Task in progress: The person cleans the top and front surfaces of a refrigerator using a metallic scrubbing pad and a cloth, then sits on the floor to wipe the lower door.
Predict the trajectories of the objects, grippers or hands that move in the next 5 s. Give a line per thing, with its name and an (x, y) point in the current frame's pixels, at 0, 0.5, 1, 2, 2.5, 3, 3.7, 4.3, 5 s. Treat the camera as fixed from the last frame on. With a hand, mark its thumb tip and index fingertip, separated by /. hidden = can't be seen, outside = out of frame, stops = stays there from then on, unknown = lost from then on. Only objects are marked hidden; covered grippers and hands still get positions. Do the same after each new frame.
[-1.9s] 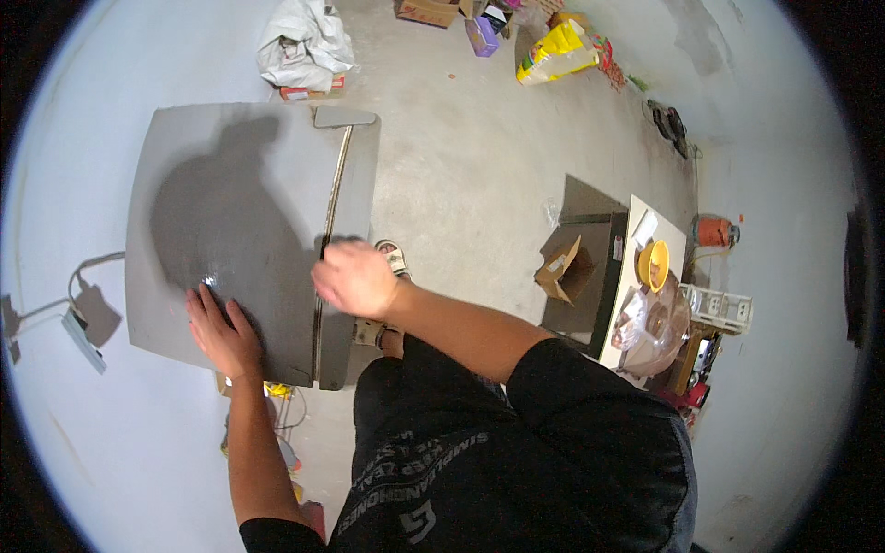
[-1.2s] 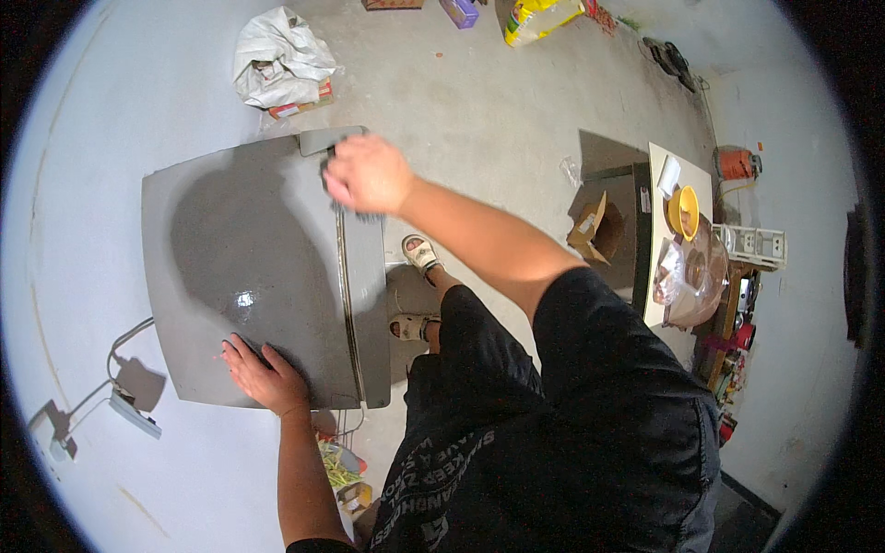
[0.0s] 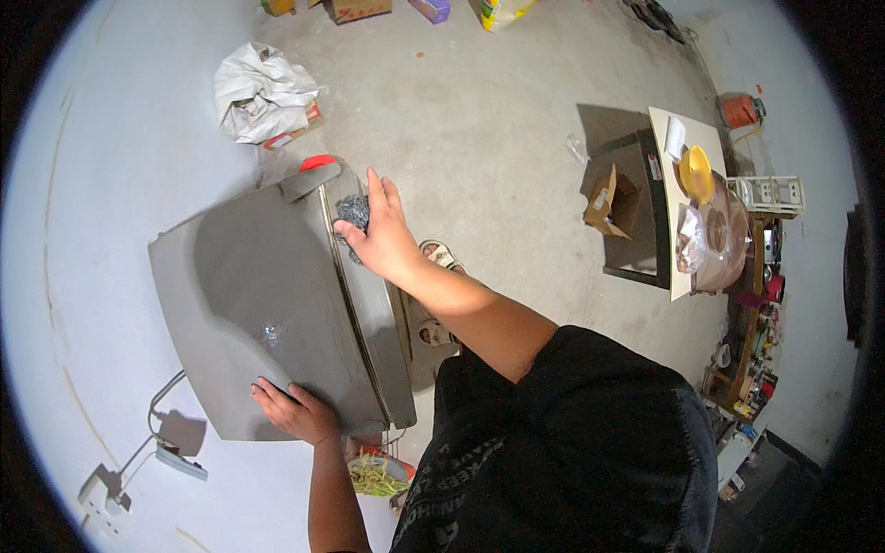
gray metallic scrubbing pad: (354, 217) (352, 174) (346, 185) (354, 182) (347, 184) (358, 186) (356, 218) (350, 219) (367, 296)
right hand: (342, 219)/(378, 171) (340, 184)/(364, 144) (330, 195)/(332, 186) (348, 177)/(347, 173) (341, 184)/(340, 181) (351, 181)/(358, 155) (367, 209)/(369, 187) (355, 218)/(358, 191) (365, 305)/(355, 275)

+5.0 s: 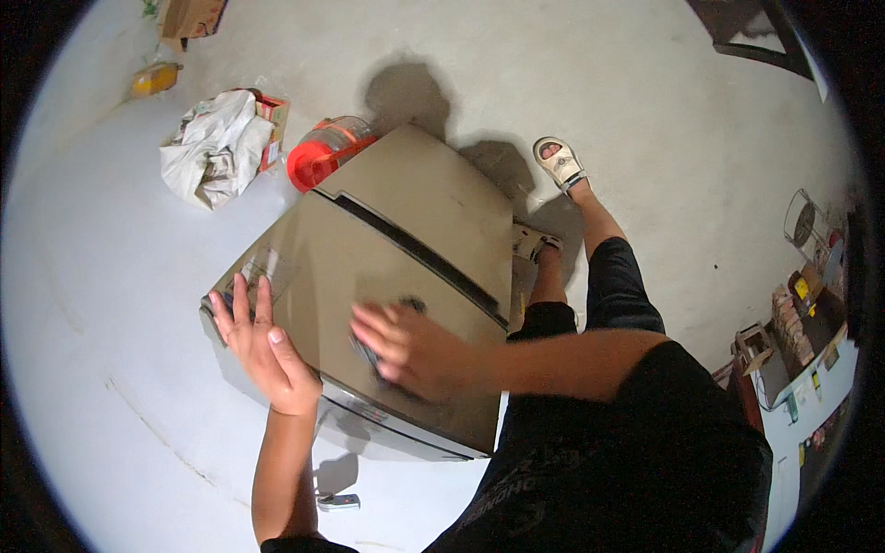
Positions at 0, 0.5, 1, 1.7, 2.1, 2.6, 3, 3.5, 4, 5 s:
gray metallic scrubbing pad: (376, 341) (349, 301) (320, 271) (331, 322) (332, 291) (291, 297) (288, 299) (276, 262) (290, 247) (311, 226)
left hand: (275, 327)/(256, 279) (312, 358)/(232, 276) (275, 333)/(226, 264) (250, 351)/(200, 299) (250, 349)/(202, 295) (249, 356)/(202, 297) (245, 359)/(196, 290) (241, 364)/(196, 287) (226, 353)/(191, 277) (253, 328)/(217, 274)
right hand: (374, 361)/(351, 323) (349, 317)/(330, 272) (324, 293)/(315, 250) (335, 346)/(309, 299) (330, 290)/(313, 257) (303, 322)/(271, 279) (292, 333)/(255, 293) (278, 269)/(261, 230) (288, 247)/(278, 216) (317, 239)/(307, 206)

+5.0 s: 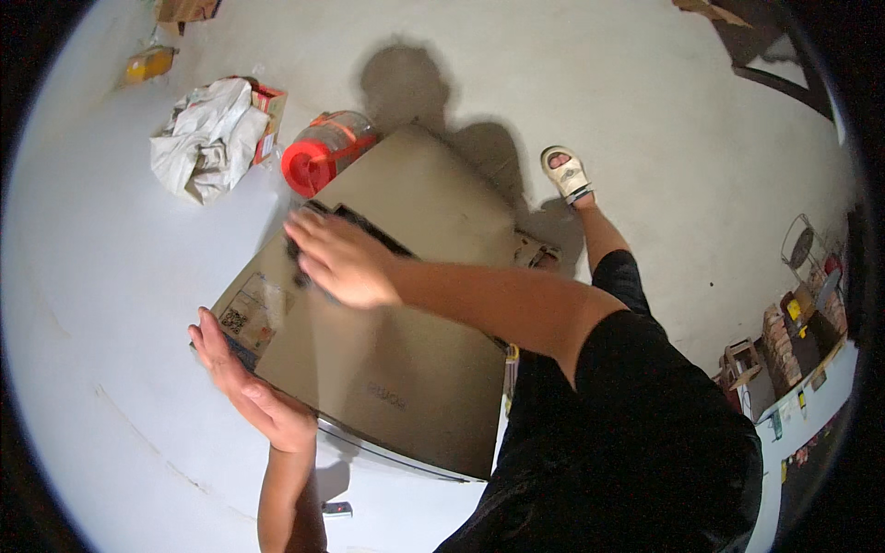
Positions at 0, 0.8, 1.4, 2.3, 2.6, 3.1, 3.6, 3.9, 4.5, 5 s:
gray metallic scrubbing pad: (304, 249) (339, 314) (405, 402) (400, 399) (440, 423) (431, 427) (418, 424) (359, 391) (383, 338) (396, 317)
left hand: (249, 382)/(206, 316) (296, 385)/(292, 354) (259, 397)/(235, 326) (215, 350)/(206, 294) (210, 348)/(201, 297) (208, 349)/(197, 304) (208, 344)/(198, 303) (209, 345)/(200, 303) (209, 349)/(201, 305) (210, 352)/(200, 311)
right hand: (311, 263)/(300, 226) (337, 316)/(310, 290) (419, 435)/(371, 404) (404, 415)/(380, 381) (433, 438)/(407, 414) (430, 432)/(420, 422) (415, 431)/(414, 426) (367, 403)/(370, 396) (386, 338)/(381, 319) (403, 333)/(388, 289)

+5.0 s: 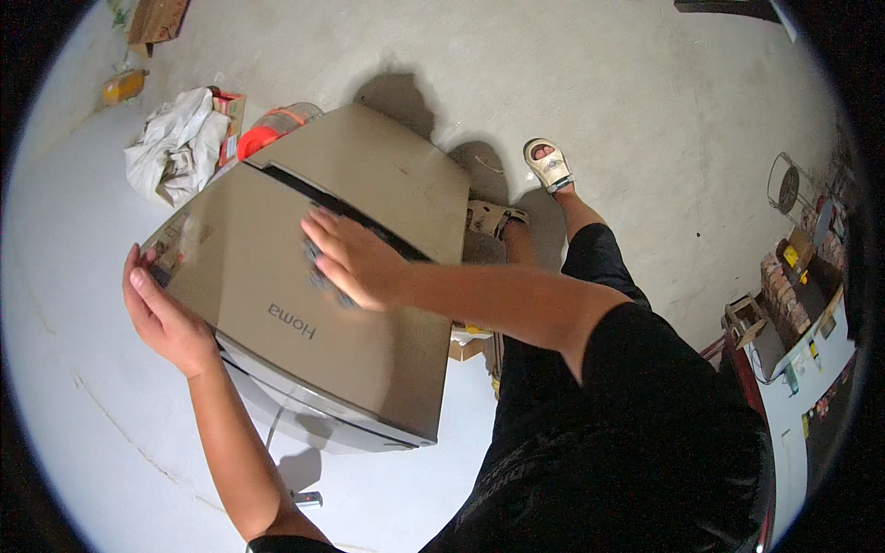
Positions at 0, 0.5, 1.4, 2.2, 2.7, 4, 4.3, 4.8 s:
gray metallic scrubbing pad: (324, 260) (368, 283) (331, 286) (365, 269) (253, 216) (212, 263) (195, 227) (168, 232)
left hand: (135, 275)/(138, 250) (133, 283)/(139, 255) (129, 280)/(137, 251) (133, 280)/(138, 251) (115, 313)/(109, 270) (143, 316)/(129, 300) (140, 310)/(133, 293) (161, 263)/(123, 269)
right hand: (332, 276)/(314, 232) (370, 290)/(352, 246) (316, 295)/(299, 244) (339, 286)/(331, 239) (225, 222)/(219, 188) (194, 283)/(180, 250) (179, 221)/(171, 211) (141, 222)/(158, 229)

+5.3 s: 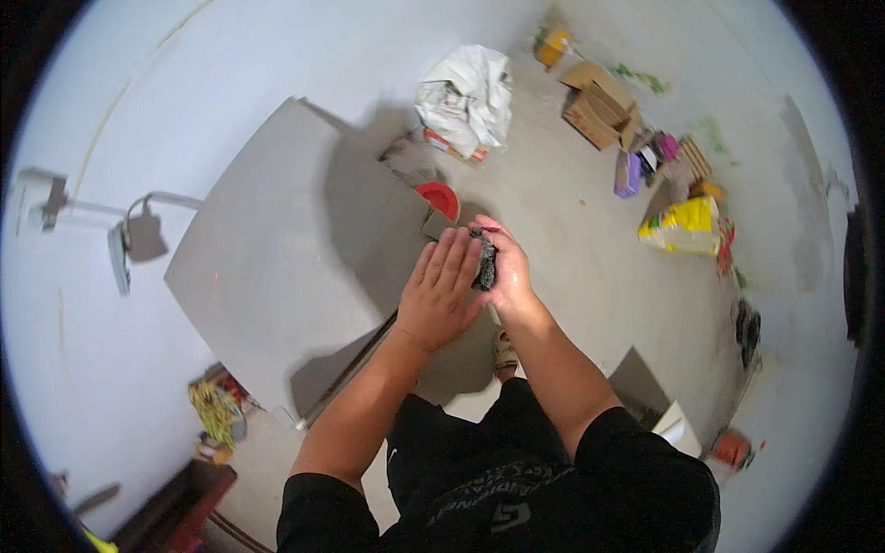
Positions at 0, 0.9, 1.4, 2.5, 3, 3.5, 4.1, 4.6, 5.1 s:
gray metallic scrubbing pad: (481, 260) (368, 295) (378, 236) (283, 348) (283, 368) (302, 278) (305, 196) (278, 192) (203, 293)
left hand: (485, 301)/(469, 244) (348, 367)/(296, 355) (298, 380)/(256, 375) (265, 411)/(239, 409) (276, 385)/(254, 379) (276, 383)/(251, 380) (282, 397)/(253, 394) (287, 401)/(257, 397) (299, 396)/(265, 395)
right hand: (488, 232)/(478, 219) (335, 279)/(338, 248) (340, 230)/(343, 198) (292, 341)/(279, 327) (285, 365)/(268, 341) (304, 265)/(311, 237) (295, 192)/(303, 167) (275, 189)/(278, 172) (195, 291)/(187, 274)

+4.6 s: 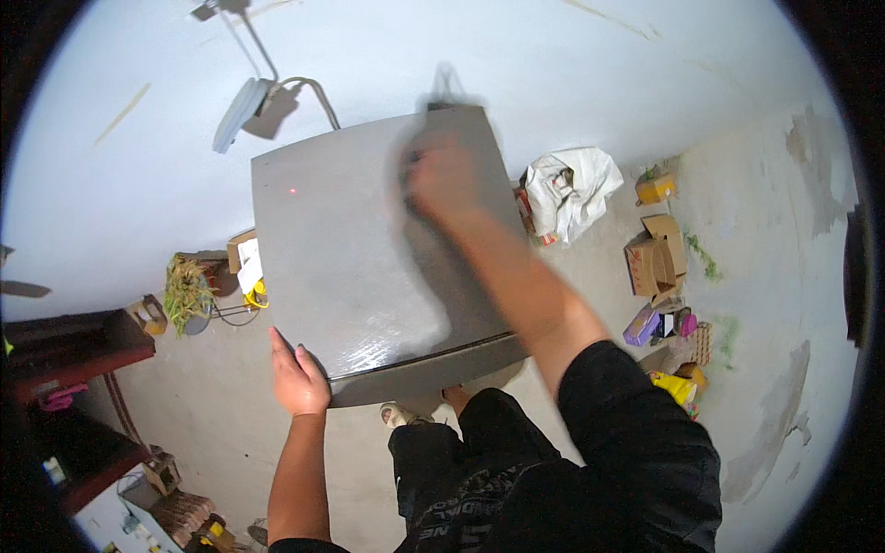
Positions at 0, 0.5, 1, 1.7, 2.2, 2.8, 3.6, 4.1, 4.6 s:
gray metallic scrubbing pad: (420, 169) (284, 196) (281, 182) (411, 171) (456, 285) (463, 304) (291, 493) (246, 518) outside
left hand: (302, 346)/(272, 325) (315, 349)/(281, 327) (327, 350)/(292, 325) (328, 336)/(294, 315) (320, 332)/(289, 306) (391, 338)/(365, 308) (281, 497)/(299, 480) (242, 518)/(248, 505) outside/(243, 549)
right hand: (423, 166)/(431, 152) (277, 189)/(281, 166) (266, 179)/(267, 172) (398, 177)/(402, 146) (446, 298)/(442, 263) (459, 309)/(459, 279) (270, 489)/(262, 476) (253, 540)/(225, 509) outside

